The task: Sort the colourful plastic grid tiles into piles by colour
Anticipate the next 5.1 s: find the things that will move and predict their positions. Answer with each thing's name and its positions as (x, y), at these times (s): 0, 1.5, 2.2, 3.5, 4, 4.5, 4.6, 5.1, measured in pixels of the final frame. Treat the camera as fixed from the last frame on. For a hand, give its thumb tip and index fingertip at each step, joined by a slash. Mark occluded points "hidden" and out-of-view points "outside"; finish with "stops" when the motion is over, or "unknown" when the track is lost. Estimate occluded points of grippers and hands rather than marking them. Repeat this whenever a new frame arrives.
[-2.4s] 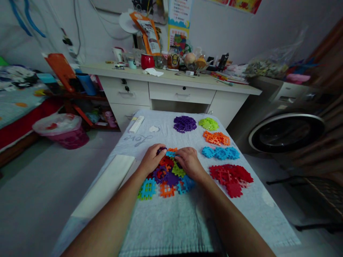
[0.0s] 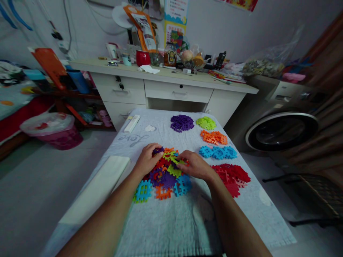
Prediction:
lime green frame tile: (176, 161) (207, 122) hidden hidden hidden hidden hidden hidden
lime green grid tile: (169, 155) (169, 155) (169, 155) (171, 152) (206, 123) (209, 124) stops
left hand: (162, 152)/(162, 148) (162, 152)/(162, 148) (154, 148)/(156, 146) (158, 150)/(159, 147) stops
right hand: (178, 165)/(176, 162) (210, 121)/(211, 119) (176, 150)/(174, 149) (176, 155)/(175, 154) (209, 121)/(211, 120) unknown

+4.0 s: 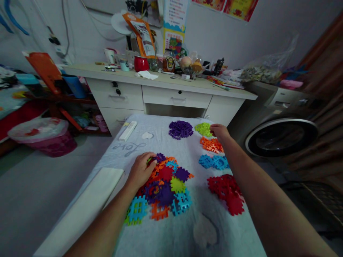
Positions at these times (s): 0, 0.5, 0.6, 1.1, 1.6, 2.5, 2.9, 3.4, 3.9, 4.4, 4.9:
blue window tile: (138, 208) (138, 208) (138, 208) (138, 208) (138, 208) (138, 208) (137, 204) (151, 180) (154, 180) stops
blue window tile: (181, 202) (181, 202) (181, 202) (181, 202) (181, 204) (183, 192) (184, 186) stops
orange frame tile: (159, 210) (159, 210) (159, 210) (159, 210) (159, 210) (159, 187) hidden hidden hidden hidden hidden
solid lime green tile: (133, 217) (133, 217) (133, 217) (133, 217) (133, 217) (133, 217) (131, 217) (142, 190) (145, 191) stops
left hand: (155, 161)/(157, 157) (155, 160)/(157, 156) (155, 160)/(156, 156) (156, 161)/(157, 157) (156, 163)/(158, 158) (150, 156)/(154, 154) (144, 153)/(150, 151) (141, 152)/(147, 150) (147, 154)/(151, 153) (153, 157)/(155, 156) (153, 158)/(156, 156)

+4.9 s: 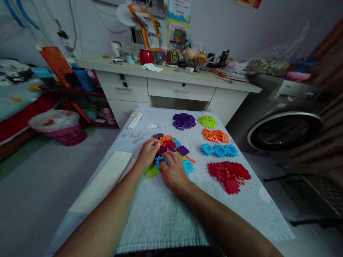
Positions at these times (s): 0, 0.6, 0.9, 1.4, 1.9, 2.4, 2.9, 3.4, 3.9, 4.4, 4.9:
blue window tile: (161, 162) (160, 165) (167, 160) (224, 148) (224, 149) (223, 148) (223, 148) hidden hidden hidden hidden
blue window tile: (188, 166) (188, 166) (188, 166) (188, 166) (188, 166) (186, 168) (186, 169) (207, 147) (211, 148) hidden hidden
right hand: (161, 168)/(159, 165) (161, 171)/(157, 157) (166, 167)/(166, 151) (224, 148)/(226, 141) (222, 145)/(223, 140) (183, 170)/(185, 159) (185, 171)/(184, 162) (209, 144)/(210, 145) (220, 145)/(218, 145) (206, 146)/(206, 145) (183, 156)/(184, 149)

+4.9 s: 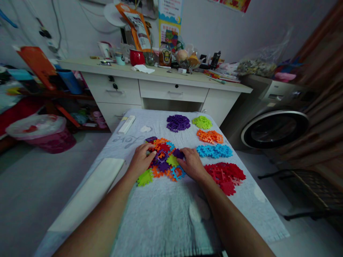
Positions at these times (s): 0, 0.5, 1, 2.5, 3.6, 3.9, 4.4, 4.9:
solid purple tile: (178, 153) (178, 152) (179, 135) hidden hidden hidden hidden hidden
solid lime green tile: (172, 161) (172, 161) (172, 161) (173, 161) (196, 122) (202, 122) (200, 122) (198, 122)
right hand: (178, 160)/(178, 153) (180, 154)/(178, 155) (184, 133)/(183, 138) (174, 153)/(173, 152) (200, 126)/(202, 126) (206, 120)/(206, 120) unknown

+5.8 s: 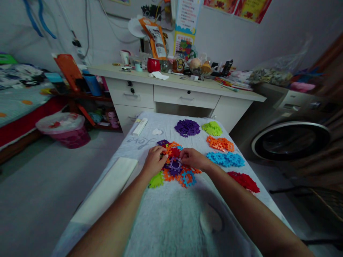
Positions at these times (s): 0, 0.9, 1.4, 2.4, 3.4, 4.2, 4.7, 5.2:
purple frame tile: (175, 164) (182, 128) (182, 127) hidden hidden hidden hidden hidden
orange grid tile: hidden (173, 147) (173, 147) (173, 147) (173, 150) (214, 140) (220, 142) hidden
right hand: (181, 163)/(181, 160) (186, 130)/(187, 126) (183, 128)/(184, 122) (178, 146)/(174, 144) (177, 148)/(175, 144) (216, 134)/(215, 131) (227, 140)/(225, 137) (187, 153)/(185, 150)

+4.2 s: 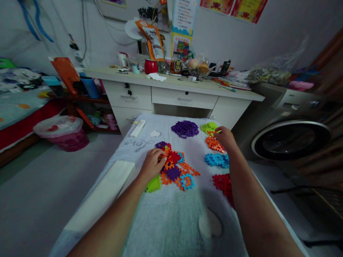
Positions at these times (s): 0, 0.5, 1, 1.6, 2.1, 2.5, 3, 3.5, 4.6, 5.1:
red tile: (174, 158) (174, 158) (174, 158) (175, 156) (175, 158) (175, 158) (175, 158) (182, 158) (243, 182) (239, 185)
right hand: (215, 135)/(214, 132) (226, 140)/(224, 138) (185, 154)/(183, 151) (175, 161)/(175, 154) (177, 167)/(172, 153) (177, 163)/(174, 154) (176, 165)/(174, 157) (184, 152)/(184, 158) (245, 175)/(241, 173) (239, 177)/(234, 172)

